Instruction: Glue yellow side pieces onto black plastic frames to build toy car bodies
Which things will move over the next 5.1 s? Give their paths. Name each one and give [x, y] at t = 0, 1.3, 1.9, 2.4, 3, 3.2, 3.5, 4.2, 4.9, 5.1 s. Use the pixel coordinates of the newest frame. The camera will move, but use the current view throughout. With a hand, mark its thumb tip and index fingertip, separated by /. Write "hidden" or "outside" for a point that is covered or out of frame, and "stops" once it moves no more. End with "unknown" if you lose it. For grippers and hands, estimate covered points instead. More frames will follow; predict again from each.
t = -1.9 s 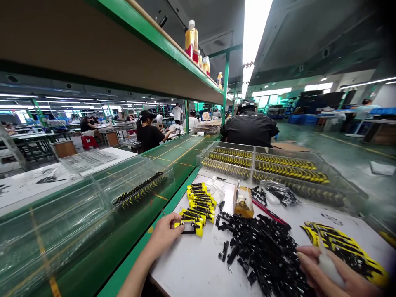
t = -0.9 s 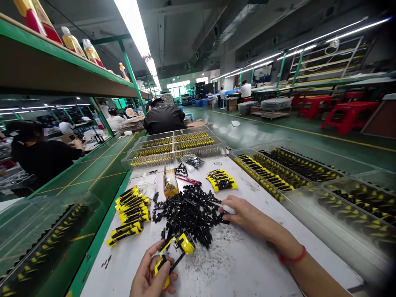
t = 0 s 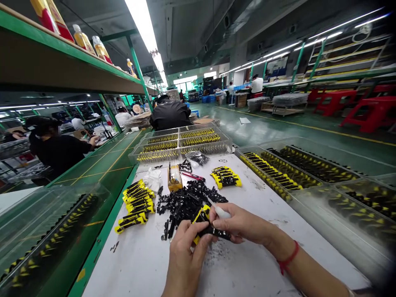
white glue bottle: [222, 213] [217, 221] [218, 210] [206, 244] [202, 256] [201, 253] [200, 249] [198, 234] [197, 239] [197, 240]
yellow and black toy car body: [203, 224] hidden [184, 235] [180, 235] [182, 237] [180, 237] [181, 237] [181, 241] stops
right hand: [212, 224]/[213, 223] [208, 220]/[208, 223] [202, 214]/[206, 216] [197, 237]/[193, 240] [199, 243]/[190, 242] [198, 241]/[190, 242] [201, 238]/[191, 240] [198, 236]/[195, 238] [200, 239]/[196, 238] [199, 241]/[196, 238]

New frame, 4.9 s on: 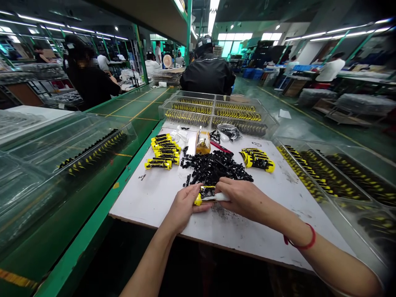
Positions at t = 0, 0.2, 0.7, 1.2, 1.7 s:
white glue bottle: [221, 197] [220, 198] [220, 198] [221, 198] [235, 187]
left hand: [200, 186]/[208, 185] [201, 186]/[208, 185] [201, 186]/[207, 184] [206, 191]/[206, 183] [208, 194]/[205, 183]
right hand: [223, 199]/[220, 196] [222, 200]/[220, 196] [221, 200]/[220, 195] [221, 199]/[220, 196] [225, 190]/[222, 190]

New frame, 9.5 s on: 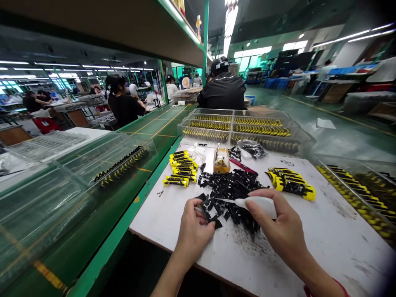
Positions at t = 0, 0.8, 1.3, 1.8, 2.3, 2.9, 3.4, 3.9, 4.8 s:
white glue bottle: [260, 206] [236, 214] [235, 214] [235, 213] [239, 211] [246, 219] [244, 219] [244, 220] [266, 191]
black plastic window frame: [209, 211] [213, 218] [213, 218] [212, 217] [211, 213] [210, 209] stops
right hand: [248, 200]/[251, 197] [226, 209]/[226, 203] [225, 209]/[226, 203] [225, 208]/[227, 202] [230, 206]/[231, 201] [235, 213]/[235, 209] [232, 215]/[232, 210] [232, 215]/[232, 211] [266, 182]/[260, 184]

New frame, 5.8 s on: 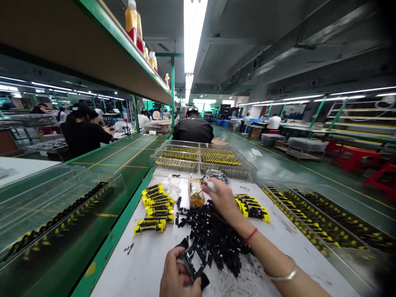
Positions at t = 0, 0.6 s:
white glue bottle: [211, 186] [216, 219]
thin black plastic strip: [202, 183] [194, 237]
right hand: [206, 186]/[205, 185] [200, 225]/[202, 221]

